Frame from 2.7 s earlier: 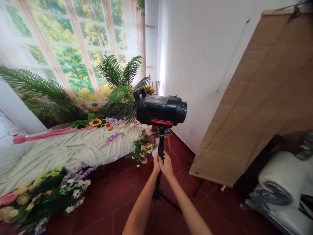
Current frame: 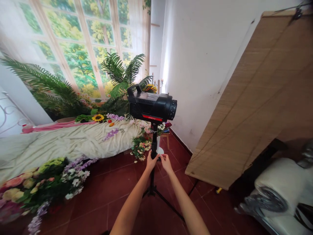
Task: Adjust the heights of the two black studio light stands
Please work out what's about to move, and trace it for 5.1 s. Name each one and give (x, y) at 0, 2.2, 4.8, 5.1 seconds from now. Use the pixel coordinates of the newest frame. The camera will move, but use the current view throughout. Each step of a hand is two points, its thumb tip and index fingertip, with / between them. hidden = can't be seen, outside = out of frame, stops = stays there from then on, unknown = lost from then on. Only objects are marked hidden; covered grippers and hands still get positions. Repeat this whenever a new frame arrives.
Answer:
right hand: (161, 155)/(162, 155) outside unknown

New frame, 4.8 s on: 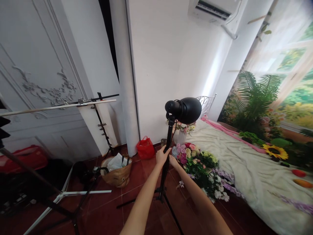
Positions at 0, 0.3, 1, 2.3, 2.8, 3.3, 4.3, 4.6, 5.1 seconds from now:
left hand: (170, 149)/(167, 145) (170, 149)/(167, 145) (170, 149)/(167, 145) (170, 149)/(167, 145) (170, 148)/(168, 145) (170, 149)/(167, 146) (170, 149)/(167, 146) (165, 161)/(165, 154) (170, 161)/(169, 156)

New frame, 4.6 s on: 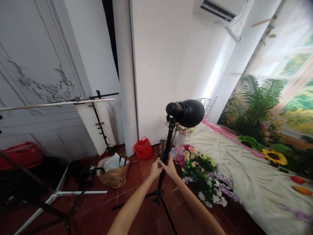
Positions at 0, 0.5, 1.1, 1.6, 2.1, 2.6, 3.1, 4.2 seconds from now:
black light stand with round dome lamp: (169, 142) (169, 143) (172, 125) (170, 133) (170, 135) stops
left hand: (164, 165)/(164, 158) (169, 165)/(168, 160) (169, 164)/(167, 160) (171, 157)/(169, 160) stops
right hand: (162, 161)/(168, 152) (164, 160)/(164, 153) (166, 132)/(169, 128) (165, 137)/(167, 133) (169, 152)/(169, 145) (171, 161)/(169, 161) stops

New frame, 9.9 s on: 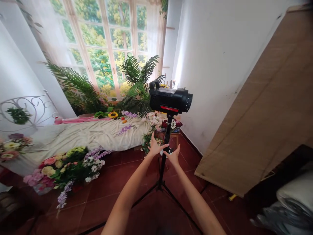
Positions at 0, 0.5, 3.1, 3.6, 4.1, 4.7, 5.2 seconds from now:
black light stand with red-labelled ZHEYU LED light: (168, 133) (167, 131) (167, 132) (167, 131) (168, 129) (170, 113) (169, 119)
left hand: (167, 145)/(154, 133) (174, 134)/(172, 135) (173, 139)/(171, 140) unknown
right hand: (164, 151)/(180, 145) (168, 144)/(167, 142) (173, 152)/(175, 147) (165, 141)/(167, 136) (164, 137)/(166, 137) (166, 114)/(167, 113) (165, 121)/(167, 121)

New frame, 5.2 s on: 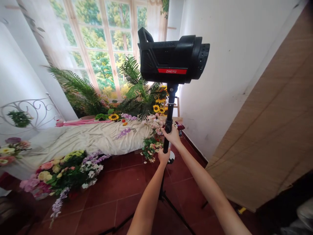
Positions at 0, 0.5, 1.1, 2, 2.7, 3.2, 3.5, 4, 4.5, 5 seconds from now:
right hand: (162, 129)/(165, 128) (166, 157)/(168, 145) (170, 160)/(171, 157) (173, 163)/(171, 160) (173, 163)/(173, 158) (176, 162)/(172, 159) (176, 161)/(173, 159) (174, 161)/(172, 161) (175, 160)/(172, 164) (174, 157)/(170, 166)

